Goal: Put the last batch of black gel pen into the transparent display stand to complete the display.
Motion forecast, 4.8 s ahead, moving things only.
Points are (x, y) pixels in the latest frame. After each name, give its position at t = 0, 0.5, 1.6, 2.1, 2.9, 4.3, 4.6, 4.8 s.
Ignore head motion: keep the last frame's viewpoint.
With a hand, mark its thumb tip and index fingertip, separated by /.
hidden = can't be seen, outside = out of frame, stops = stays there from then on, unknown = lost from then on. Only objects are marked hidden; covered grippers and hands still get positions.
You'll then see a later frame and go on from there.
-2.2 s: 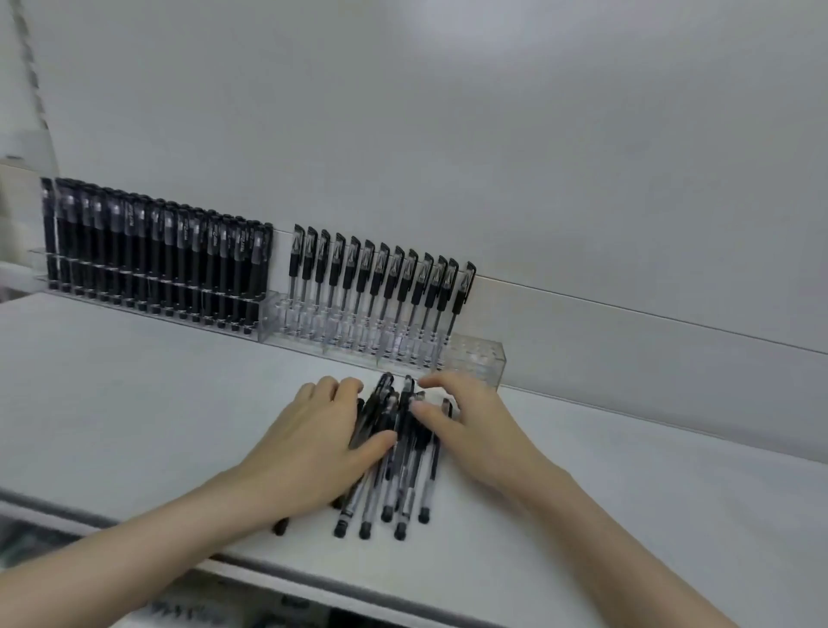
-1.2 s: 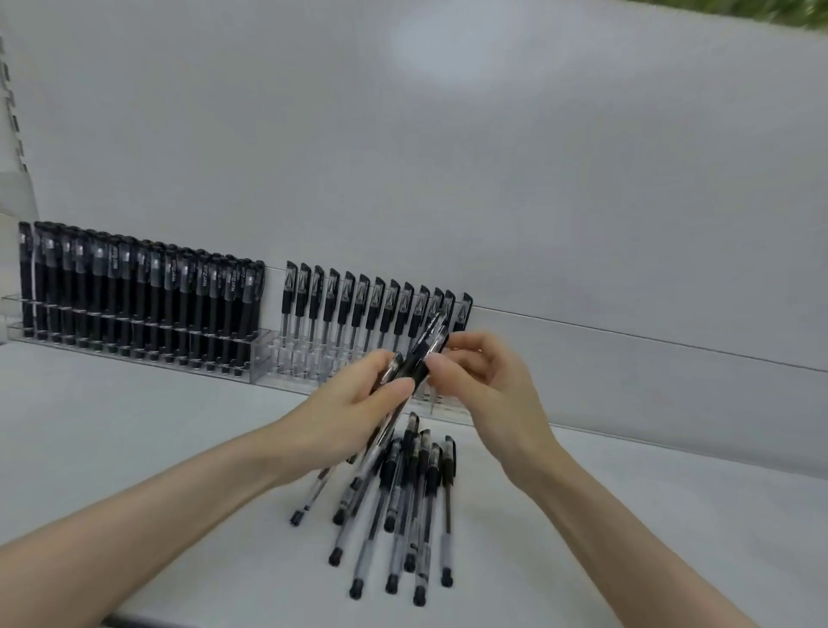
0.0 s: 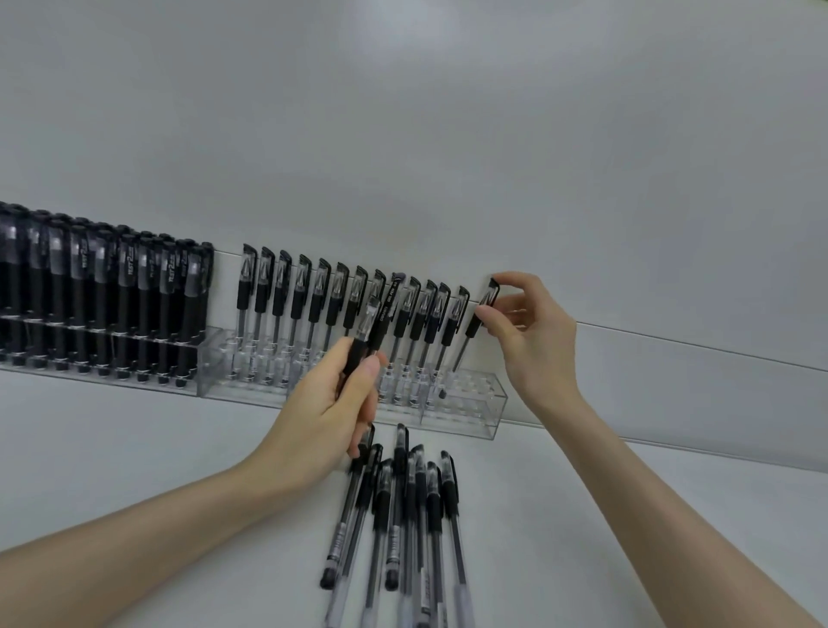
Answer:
black gel pen: (366, 347) (373, 352) (433, 356) (508, 314) (479, 349) stops
black gel pen: (354, 357) (355, 367) (376, 384) (379, 374) (389, 360) (508, 329) (497, 342) (497, 343)
left hand: (380, 354)/(388, 368) (385, 360)/(395, 367) (409, 386)/(413, 390) (393, 373)/(404, 380) (380, 372)/(404, 374) (400, 409)/(411, 370) stops
right hand: (476, 304)/(488, 280) (474, 301)/(481, 277) (444, 345)/(458, 288) (522, 294)/(547, 254) (486, 317)/(496, 293) (520, 311)/(533, 268) (508, 326)/(514, 286) (513, 324)/(517, 286)

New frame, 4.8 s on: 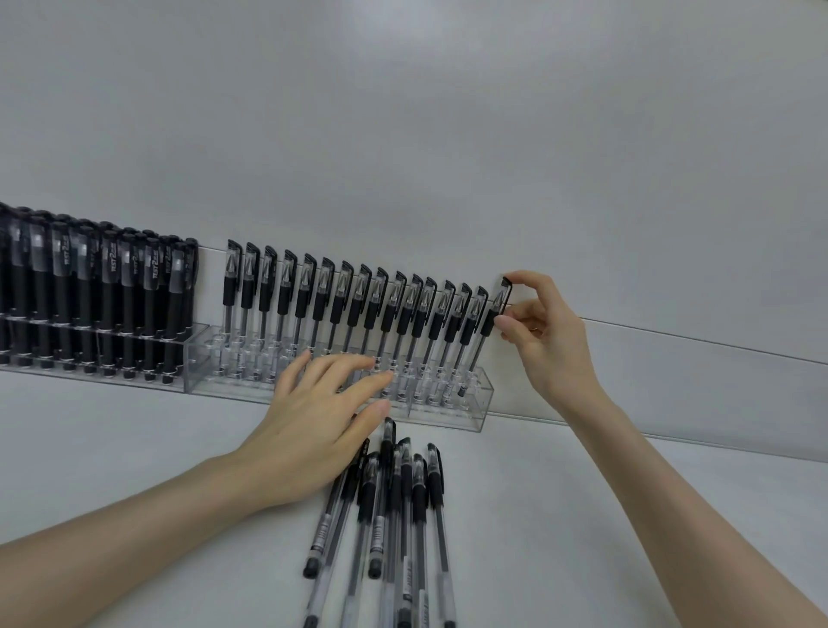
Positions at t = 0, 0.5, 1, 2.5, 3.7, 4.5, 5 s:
black gel pen: hidden hidden hidden (208, 312) (212, 294) (188, 299) (170, 303)
black gel pen: hidden hidden hidden (173, 327) (145, 313) (156, 322) (213, 255)
black gel pen: hidden hidden hidden (155, 325) (126, 312) (130, 319) (118, 315)
left hand: (383, 395)/(400, 362) (385, 396)/(400, 363) (399, 443)/(379, 406) (181, 332)/(189, 346) (124, 313)/(150, 342) (142, 327)/(141, 355) (122, 316)/(151, 342)
right hand: (499, 317)/(502, 278) (495, 328)/(492, 286) (430, 383)/(424, 381) (193, 276)/(224, 235) (222, 256)/(220, 227) (155, 287)/(173, 253) (236, 219)/(256, 181)

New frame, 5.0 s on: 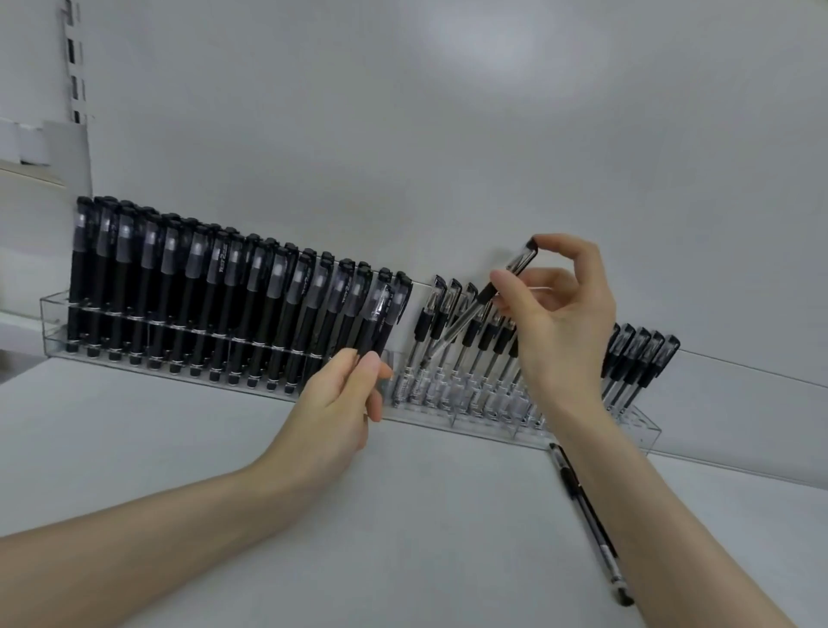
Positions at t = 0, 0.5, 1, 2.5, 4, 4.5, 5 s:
black gel pen: (479, 303) (449, 323) (437, 342) stops
black gel pen: (365, 350) (373, 349) (373, 351) (480, 314) (453, 348) (443, 345) (443, 345)
left hand: (372, 352)/(390, 376) (371, 352)/(395, 371) (374, 353)/(397, 372) (404, 429)/(404, 381) (401, 433)/(395, 392) (545, 487)/(502, 479) (677, 556)/(620, 534)
right hand: (496, 268)/(533, 238) (458, 291)/(471, 263) (453, 311)/(452, 281) (498, 281)/(514, 253) (471, 310)/(472, 285) (560, 421)/(558, 432) (635, 512)/(623, 506)

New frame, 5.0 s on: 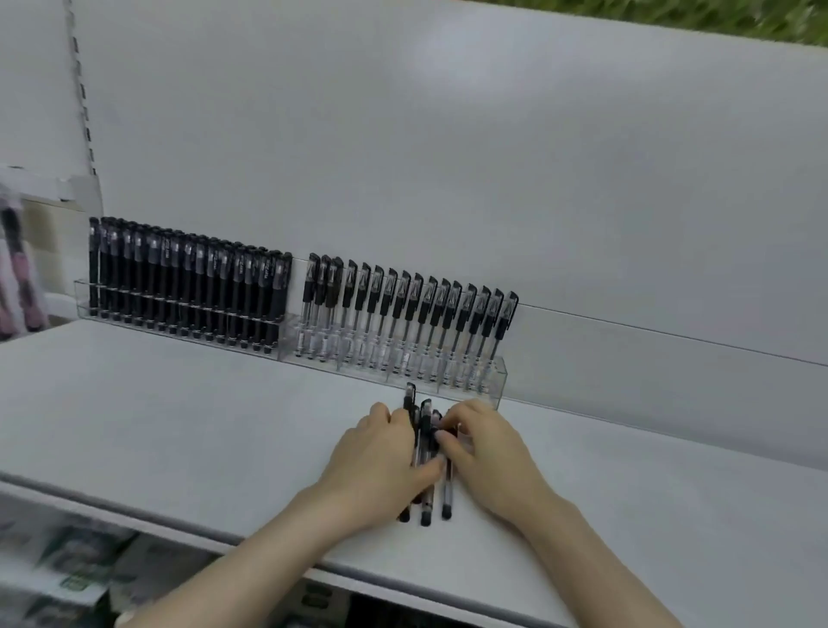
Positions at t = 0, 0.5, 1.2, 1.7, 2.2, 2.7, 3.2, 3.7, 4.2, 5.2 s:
black gel pen: hidden hidden (408, 398) (389, 300) (351, 289) (344, 308) stops
black gel pen: hidden hidden (418, 372) (348, 290) (295, 269) (317, 284) (358, 290) (356, 286) (354, 313) (358, 312)
black gel pen: hidden hidden (405, 462) (405, 462) (405, 462) (405, 462) (405, 462) (405, 462) (405, 462) (400, 442)
left hand: (443, 447)/(414, 435) (419, 427)/(393, 439) (408, 401)/(418, 413) (332, 305)/(337, 328) (290, 286)/(301, 296) (306, 298)/(318, 308) (328, 326)/(338, 334) (326, 351)/(338, 340) (323, 360)/(339, 348) (443, 445)/(410, 426)
right hand: (436, 423)/(437, 422) (437, 425)/(438, 420) (427, 373)/(422, 364) (395, 269)/(412, 248) (347, 259)/(354, 235) (345, 269)/(353, 255) (353, 268)/(371, 239) (355, 264)/(368, 239) (358, 285)/(362, 264) (440, 430)/(442, 414)

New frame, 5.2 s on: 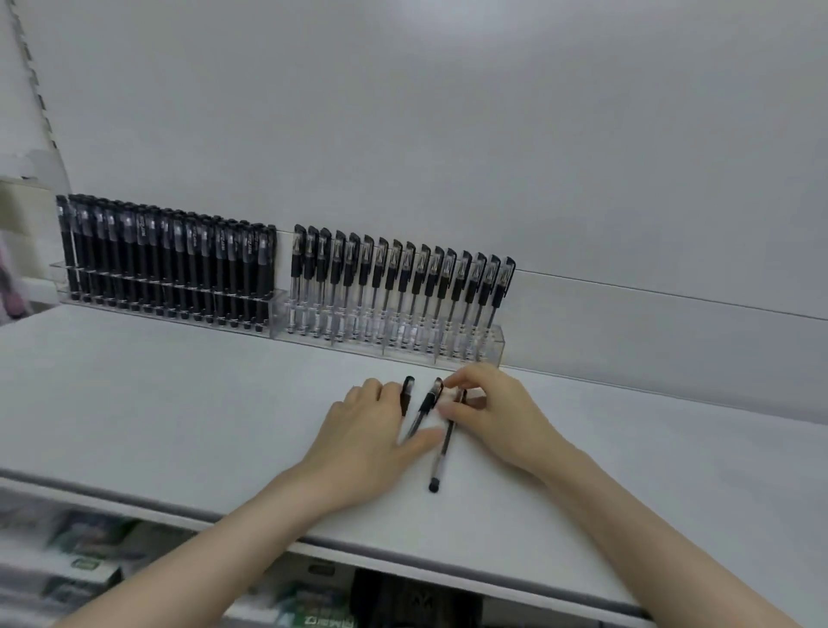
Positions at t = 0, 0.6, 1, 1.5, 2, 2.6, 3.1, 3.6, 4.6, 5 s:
black gel pen: (448, 440) (445, 405) (442, 349) (362, 250) (355, 252) (352, 283) stops
black gel pen: (417, 422) (419, 423) (410, 362) (314, 280) (288, 278) (307, 283) (334, 296) (358, 268) (370, 283) (367, 286)
black gel pen: (400, 414) (400, 431) (405, 355) (323, 264) (300, 276) (319, 284) (350, 302) (335, 296) (334, 294) (341, 298)
left hand: (442, 418)/(408, 400) (434, 426)/(420, 425) (425, 371)/(436, 374) (316, 267)/(325, 284) (288, 270)/(302, 290) (306, 281)/(318, 303) (332, 302)/(344, 319) (320, 294)/(331, 314) (312, 290)/(323, 308) (318, 296)/(331, 310)
right hand: (439, 401)/(441, 386) (458, 389)/(471, 359) (443, 340)/(441, 316) (383, 229)/(399, 184) (373, 235)/(382, 195) (360, 265)/(361, 232) (334, 273)/(346, 254) (368, 247)/(390, 213) (380, 263)/(380, 235) (371, 259)/(377, 242)

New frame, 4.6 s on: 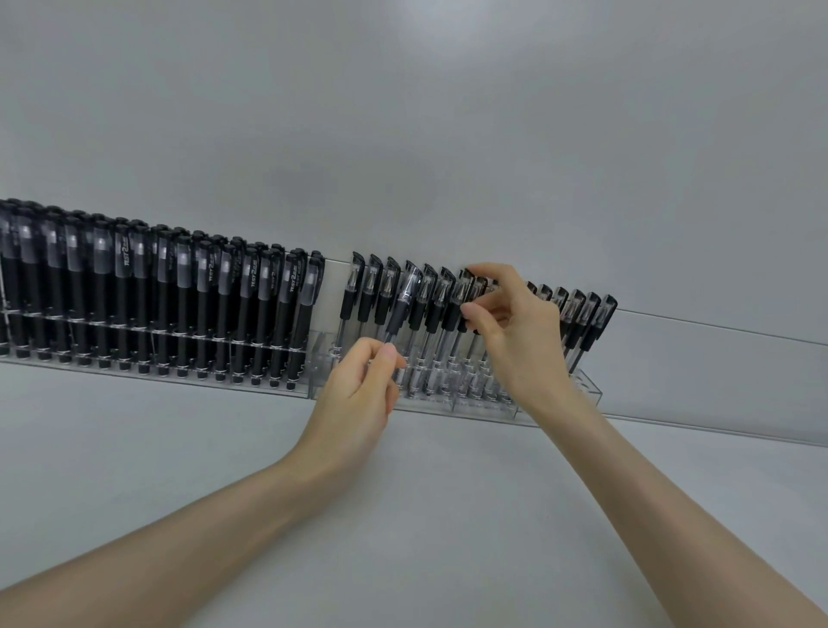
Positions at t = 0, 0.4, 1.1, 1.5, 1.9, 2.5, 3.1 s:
black gel pen: (389, 337) (400, 342) (482, 326) (487, 305) (468, 326) (469, 321) (465, 335)
left hand: (389, 343)/(403, 367) (398, 351)/(415, 370) (430, 393)/(428, 378) (421, 410)/(428, 373) (421, 409)/(423, 372) (420, 407)/(424, 371) (417, 399)/(426, 373)
right hand: (465, 303)/(464, 268) (464, 302)/(467, 279) (494, 303)/(521, 258) (498, 282)/(524, 241) (481, 301)/(486, 261) (483, 299)/(481, 263) (479, 316)/(478, 273)

